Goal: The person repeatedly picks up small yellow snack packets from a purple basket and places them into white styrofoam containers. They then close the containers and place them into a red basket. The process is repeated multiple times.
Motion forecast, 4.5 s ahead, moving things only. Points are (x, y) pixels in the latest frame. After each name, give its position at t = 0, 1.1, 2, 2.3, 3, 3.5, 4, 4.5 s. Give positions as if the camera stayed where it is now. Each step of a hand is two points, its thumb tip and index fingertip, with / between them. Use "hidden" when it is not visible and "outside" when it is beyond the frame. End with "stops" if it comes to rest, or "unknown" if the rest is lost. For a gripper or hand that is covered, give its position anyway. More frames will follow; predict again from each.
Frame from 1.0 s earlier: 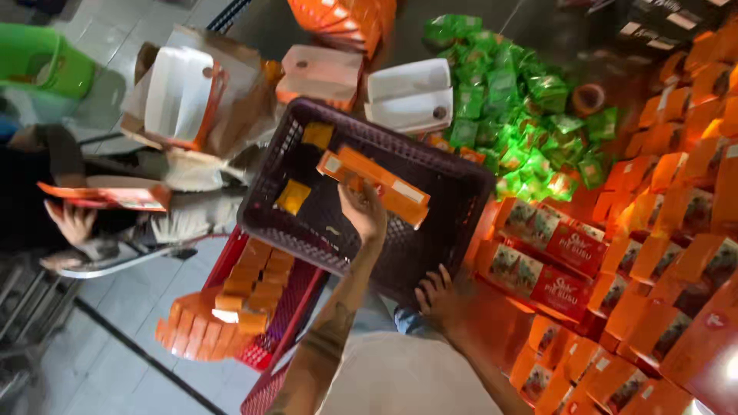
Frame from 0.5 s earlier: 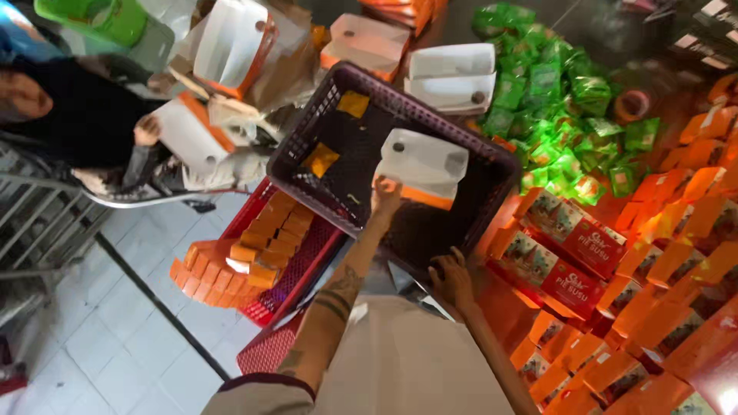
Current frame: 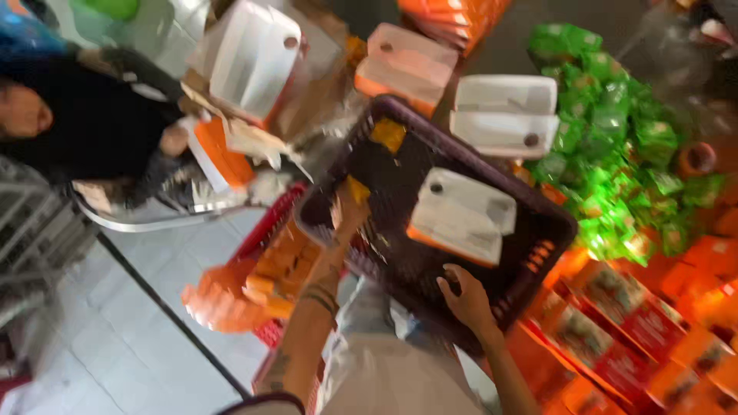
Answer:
white and orange folding box: (464, 216) (464, 216) (464, 216) (464, 216) (464, 216) (464, 216) (462, 244) (609, 329)
yellow snack packet: (357, 190) (329, 187) (357, 226) (385, 294) (417, 241) (416, 226) hidden hidden
yellow snack packet: (387, 135) (374, 128) (392, 236) (432, 281) (453, 280) (424, 230) (417, 238) (561, 286)
left hand: (366, 199)/(348, 183) (332, 184)/(347, 177) (378, 213)/(395, 222) (380, 262)/(416, 277) (434, 248)/(432, 239) (411, 237)/(410, 223) (401, 236)/(407, 228) (486, 310)/(482, 285)
right hand: (438, 282)/(443, 269) (366, 133)/(375, 128) (388, 253)/(411, 246) (448, 288)/(446, 280) (456, 279)/(452, 287) (418, 223)/(422, 239) (471, 280)/(493, 280) (594, 395)/(600, 391)

